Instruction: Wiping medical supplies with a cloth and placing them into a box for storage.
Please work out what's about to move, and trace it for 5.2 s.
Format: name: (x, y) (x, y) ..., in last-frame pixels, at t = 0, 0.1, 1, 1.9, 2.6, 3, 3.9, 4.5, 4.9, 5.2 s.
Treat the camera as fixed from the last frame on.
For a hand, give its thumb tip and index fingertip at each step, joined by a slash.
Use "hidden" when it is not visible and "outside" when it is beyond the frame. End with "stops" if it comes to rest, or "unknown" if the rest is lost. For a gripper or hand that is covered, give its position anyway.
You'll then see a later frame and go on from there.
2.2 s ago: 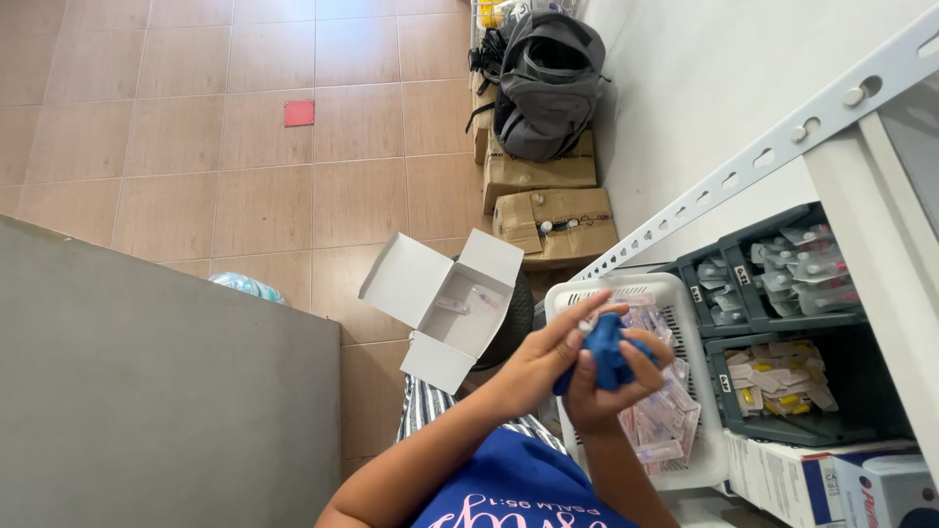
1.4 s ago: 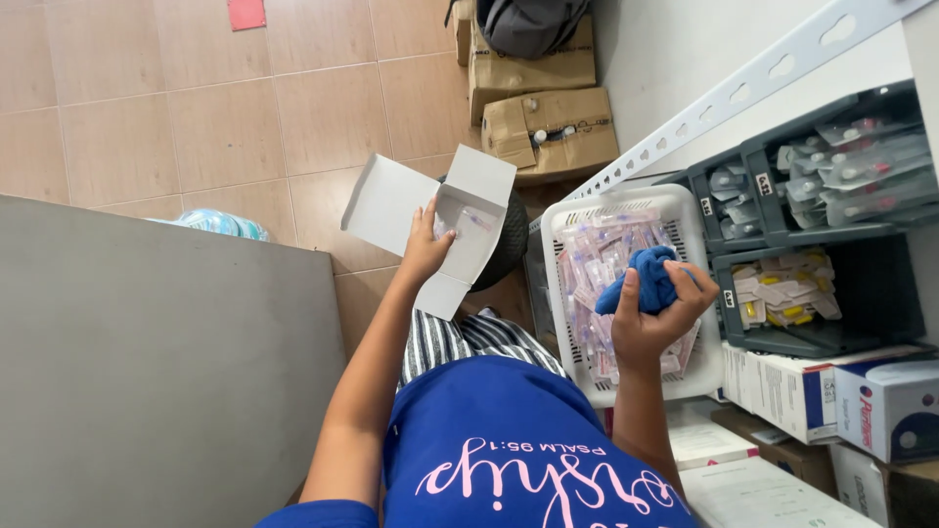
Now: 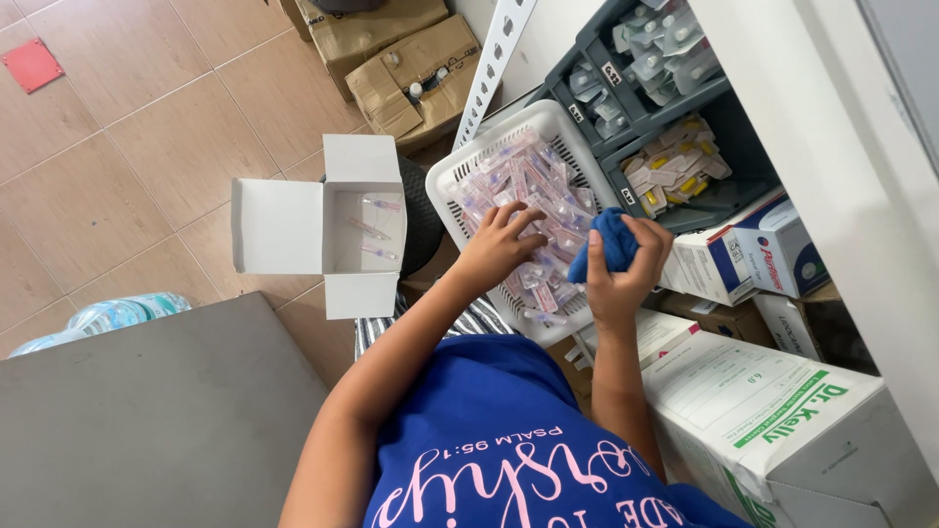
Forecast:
blue cloth: (607, 243) (619, 242) (568, 233) (522, 257) (519, 259) (498, 263) (480, 285) (445, 273) (447, 251) (421, 307)
bunch of sealed cannula packets: hidden hidden (510, 197) (501, 217) (495, 210) (485, 204) (453, 214) (429, 202) (403, 206) (367, 198)
left hand: (532, 259)/(544, 241) (532, 249)/(540, 230) (505, 202)/(515, 205) (493, 211)/(486, 204) (481, 233)/(486, 225) (473, 211)/(466, 223) (444, 219)/(450, 192) (435, 231)/(430, 190) (414, 236)/(404, 192) (372, 224)/(362, 179)
right hand: (592, 234)/(620, 220) (603, 232)/(634, 217) (564, 221)/(587, 202) (505, 250)/(519, 219) (501, 248)/(518, 222) (474, 258)/(493, 234) (459, 300)/(461, 253) (427, 282)/(452, 250) (436, 261)/(466, 236) (404, 317)/(417, 293)

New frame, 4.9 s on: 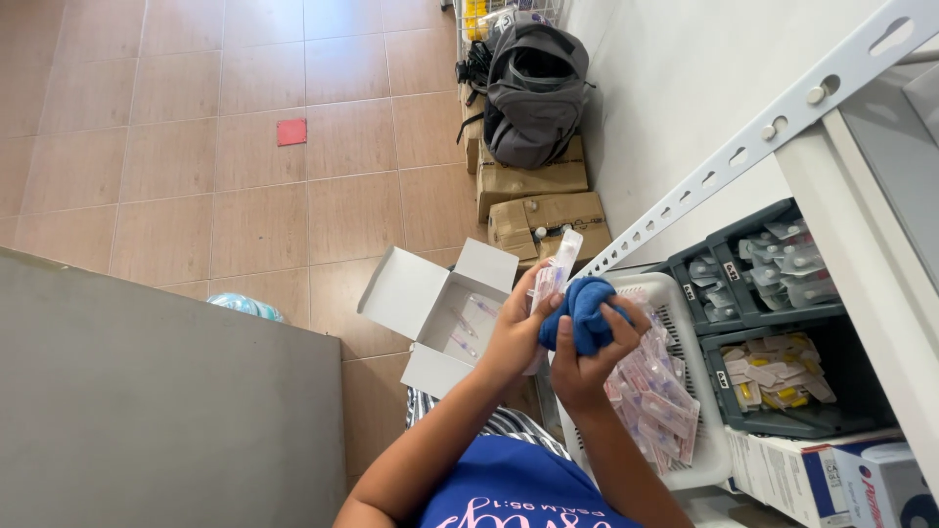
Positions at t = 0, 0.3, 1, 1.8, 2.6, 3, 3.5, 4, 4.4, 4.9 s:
blue cloth: (581, 315) (536, 354) (555, 336) (611, 315) (579, 311) (538, 304) (496, 303) (551, 292) (504, 300) (521, 310)
bunch of sealed cannula packets: (555, 270) (535, 252) (531, 262) (526, 277) (540, 277) (504, 271) (466, 275) (436, 287) (496, 279) (515, 281)
left hand: (556, 295)/(556, 261) (535, 271)/(534, 239) (532, 275)/(531, 247) (531, 297)/(527, 263) (549, 306)/(536, 268) (511, 295)/(499, 262) (475, 289)/(464, 267) (442, 294)/(435, 283) (492, 303)/(499, 288) (512, 308)/(521, 284)
right hand: (566, 320)/(605, 308) (514, 357)/(541, 339) (523, 359)/(554, 339) (613, 305)/(637, 286) (564, 303)/(601, 298) (522, 298)/(551, 282) (480, 303)/(502, 286) (539, 280)/(560, 269) (487, 305)/(504, 283) (501, 308)/(524, 293)

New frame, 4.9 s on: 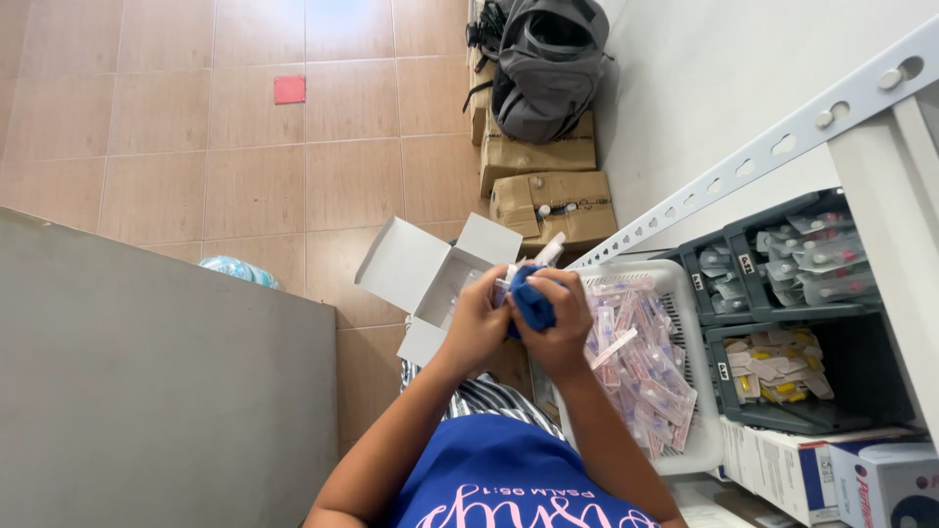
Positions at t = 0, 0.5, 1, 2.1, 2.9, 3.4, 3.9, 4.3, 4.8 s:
blue cloth: (531, 299) (545, 289) (572, 316) (611, 272) (530, 297) (610, 266) (537, 315) (572, 298) (568, 295)
bunch of sealed cannula packets: (525, 268) (503, 282) (513, 271) (524, 313) (518, 266) (563, 302) (522, 254) (529, 272) (555, 259)
left hand: (520, 296)/(531, 272) (509, 279)/(531, 272) (507, 266)/(514, 242) (530, 323)/(539, 305) (499, 250)/(545, 234) (564, 308)/(583, 277) (535, 261)/(522, 235) (512, 264)/(498, 259) (540, 289)/(543, 273)
right hand: (510, 296)/(536, 281) (528, 294)/(547, 279) (563, 313)/(594, 298) (600, 263)/(637, 254) (508, 307)/(538, 279) (595, 263)/(627, 246) (517, 319)/(545, 294) (556, 299)/(591, 280) (545, 294)/(572, 270)

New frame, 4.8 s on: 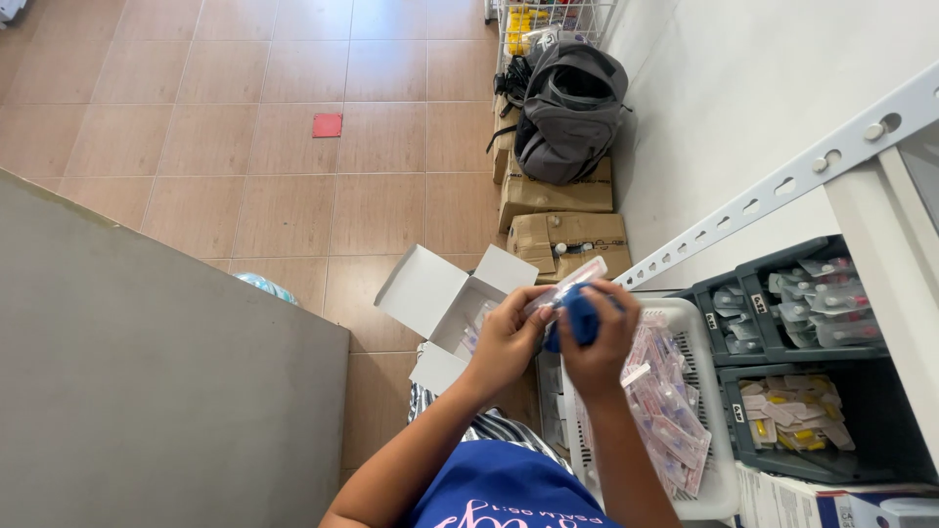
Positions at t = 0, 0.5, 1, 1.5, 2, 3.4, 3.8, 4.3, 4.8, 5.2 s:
blue cloth: (577, 317) (610, 321) (550, 334) (587, 309) (634, 356) (699, 412) (698, 409) (691, 406) (714, 415) (758, 435)
bunch of sealed cannula packets: (566, 286) (574, 320) (578, 301) (496, 297) (485, 319) stops
left hand: (549, 309)/(553, 295) (566, 337)/(577, 312) (543, 337)/(555, 318) (478, 310)/(487, 296) (492, 323)/(490, 306) (594, 379)/(625, 347) (605, 373)/(635, 372) (598, 379)/(642, 371) (611, 392)/(658, 377) (644, 390)/(673, 367)
right hand: (554, 315)/(581, 293) (582, 317)/(615, 304) (543, 330)/(564, 308) (576, 299)/(600, 286) (622, 341)/(645, 333) (698, 393)/(719, 392) (695, 392)/(717, 391) (689, 389)/(712, 387) (712, 399)/(730, 398) (775, 426)/(789, 422)

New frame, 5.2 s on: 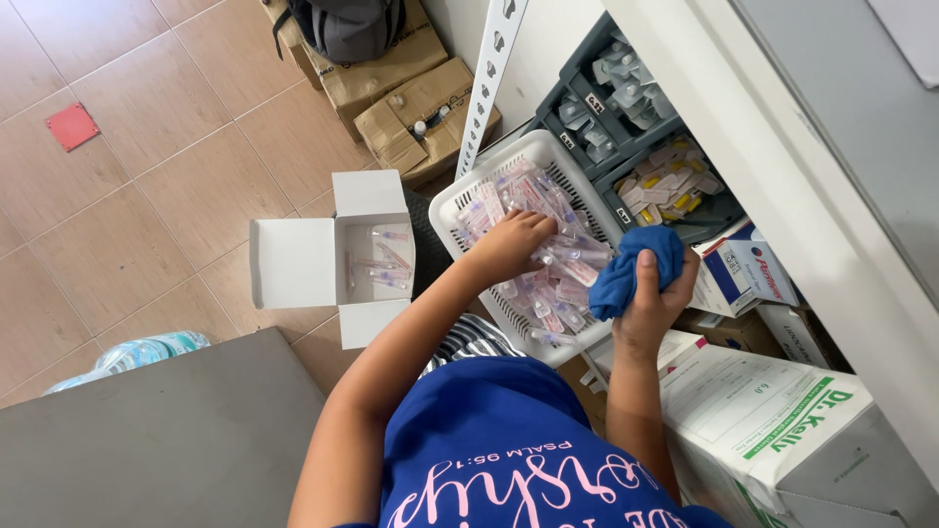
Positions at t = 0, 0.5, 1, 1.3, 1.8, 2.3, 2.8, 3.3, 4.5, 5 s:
blue cloth: (638, 267) (575, 249) (563, 251) (535, 254) (489, 273) (535, 244) (493, 266) (494, 232) (445, 286) (523, 228)
bunch of sealed cannula packets: (558, 246) (548, 236) (509, 249) (499, 244) (469, 234) (483, 243) (443, 246) (431, 288) (402, 261) (439, 295)
left hand: (541, 268)/(554, 233) (541, 279)/(538, 238) (522, 271)/(520, 263) (517, 260)/(519, 245) (489, 248)/(490, 233) (488, 263)/(493, 246) (467, 263)/(462, 247) (448, 308)/(447, 292) (421, 267)/(427, 241) (454, 304)/(465, 283)
right hand: (646, 252)/(660, 237) (566, 241)/(591, 221) (552, 240)/(573, 221) (516, 251)/(534, 229) (476, 278)/(487, 255) (548, 234)/(560, 201) (486, 271)/(514, 236) (489, 226)/(513, 205) (439, 286)/(464, 258) (508, 227)/(549, 191)

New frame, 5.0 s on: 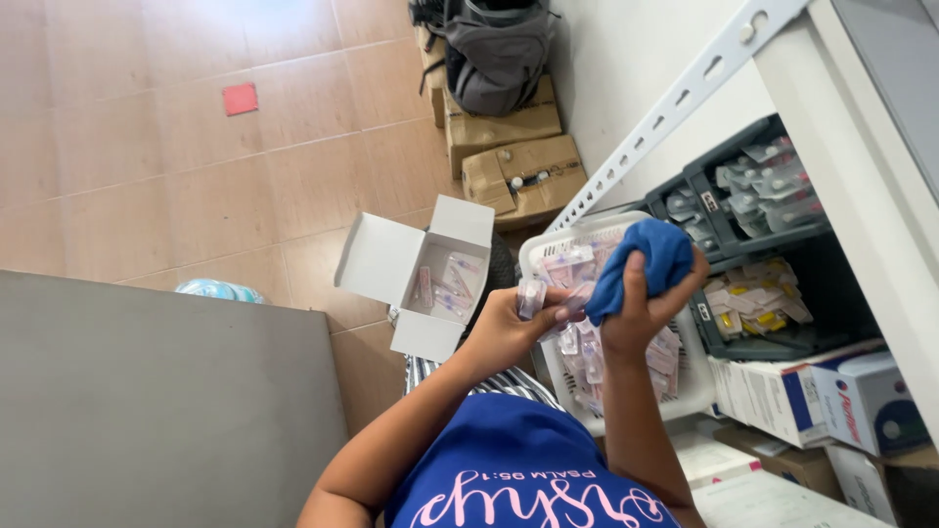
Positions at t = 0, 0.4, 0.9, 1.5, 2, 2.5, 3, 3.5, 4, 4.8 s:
blue cloth: (646, 264) (580, 288) (563, 311) (530, 302) (577, 301) (516, 314) (531, 300) (567, 274) (564, 274) (614, 243)
bunch of sealed cannula packets: (549, 298) (538, 252) (548, 254) (522, 250) (443, 252) (515, 248) (566, 262) (527, 246) (562, 253) (556, 255)
left hand: (563, 309)/(574, 296) (561, 257)/(555, 249) (567, 264)/(581, 253) (531, 247)/(558, 241) (462, 253)/(452, 237) (503, 238)/(519, 201) (522, 248)/(554, 219) (502, 244)/(505, 240) (545, 272)/(556, 251) (512, 258)/(535, 248)
right hand: (634, 258)/(680, 239) (577, 291)/(608, 260) (565, 314)/(612, 287) (532, 313)/(546, 301) (572, 298)/(586, 278) (508, 331)/(530, 297) (529, 314)/(562, 292) (552, 281)/(585, 261) (545, 275)/(579, 256) (627, 237)/(646, 218)

